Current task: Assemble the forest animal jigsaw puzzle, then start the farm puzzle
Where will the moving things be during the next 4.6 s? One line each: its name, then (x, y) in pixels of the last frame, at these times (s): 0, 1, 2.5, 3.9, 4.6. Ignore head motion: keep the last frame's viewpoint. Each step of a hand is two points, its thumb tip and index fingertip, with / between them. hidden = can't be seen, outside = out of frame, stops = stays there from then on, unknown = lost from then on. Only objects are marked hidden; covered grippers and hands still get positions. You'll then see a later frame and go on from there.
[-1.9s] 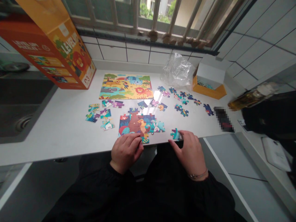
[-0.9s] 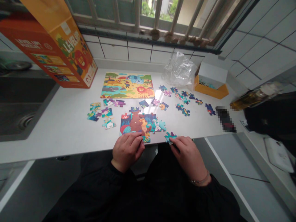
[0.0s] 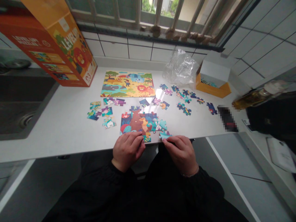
teal crocodile puzzle piece: (165, 136) (164, 139) (163, 116) (162, 117) (164, 114)
right hand: (168, 144)/(161, 142) (173, 147)/(168, 145) (168, 120)/(166, 122) (163, 123)/(162, 123) (168, 119)/(167, 119)

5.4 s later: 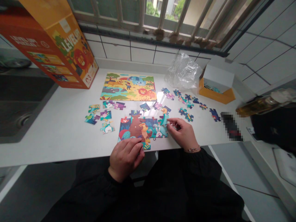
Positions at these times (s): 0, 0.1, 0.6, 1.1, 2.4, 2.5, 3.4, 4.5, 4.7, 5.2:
teal crocodile puzzle piece: (164, 121) (164, 121) (164, 121) (164, 122) (164, 123) (164, 123) (163, 122) (172, 120) (173, 118) (173, 118)
right hand: (169, 125)/(168, 121) (169, 125)/(168, 121) (170, 124)/(169, 123) (167, 127)/(166, 127) (166, 128)/(166, 118) (166, 127)/(166, 118) (164, 127)/(162, 125) (173, 123)/(172, 120) (175, 122)/(173, 119) (199, 122)/(201, 115)

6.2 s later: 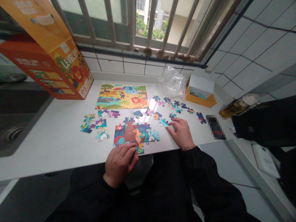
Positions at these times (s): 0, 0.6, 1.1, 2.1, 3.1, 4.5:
teal crocodile puzzle piece: (164, 123) (164, 124) (165, 133) (161, 134) (160, 134) (163, 136)
right hand: (167, 128)/(169, 125) (170, 127)/(171, 127) (169, 132)/(169, 131) (163, 134)/(165, 133) (161, 136)/(162, 137) (171, 126)/(173, 120)

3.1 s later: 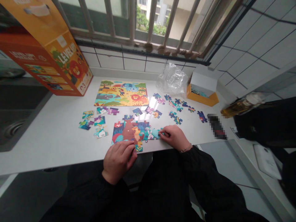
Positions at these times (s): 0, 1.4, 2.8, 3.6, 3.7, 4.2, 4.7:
left hand: (134, 150)/(135, 147) (134, 150)/(135, 148) (134, 151)/(134, 148) (133, 152)/(135, 149) (130, 153)/(132, 149) (101, 137)/(97, 128) (94, 140)/(100, 132)
right hand: (160, 134)/(161, 136) (170, 124)/(173, 118) (179, 111)/(182, 107) (178, 112)/(181, 109) stops

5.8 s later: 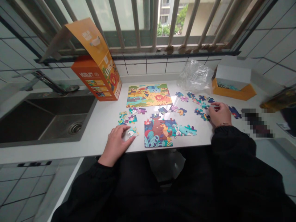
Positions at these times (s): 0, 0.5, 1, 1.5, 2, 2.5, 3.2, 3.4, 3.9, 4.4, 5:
pale green and white puzzle piece: (132, 133) (149, 136) (179, 140) (192, 138) (187, 136) (186, 137) stops
left hand: (133, 136)/(129, 129) (148, 139)/(144, 133) (179, 144)/(178, 136) (165, 145)/(166, 135) (156, 146)/(156, 137) (154, 145)/(154, 138) stops
right hand: (210, 107)/(211, 105) (181, 148)/(182, 138) (182, 152)/(180, 145) (195, 144)/(193, 140) (191, 143)/(189, 141) (192, 143)/(189, 140) (184, 144)/(183, 136) stops

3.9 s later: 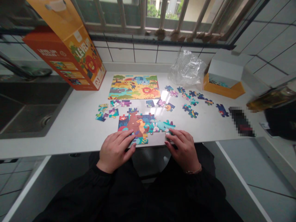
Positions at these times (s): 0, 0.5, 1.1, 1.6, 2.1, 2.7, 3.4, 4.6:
purple, green and white puzzle piece: (115, 104) (115, 104) (115, 104) (115, 104) (113, 104) (112, 99) (161, 134) (160, 135)
left hand: (133, 144)/(135, 136) (133, 144)/(135, 137) (133, 144)/(134, 137) (135, 148)/(135, 140) (112, 106)/(110, 100) (115, 100)/(108, 99) (163, 139)/(156, 134) (158, 146)/(161, 136)

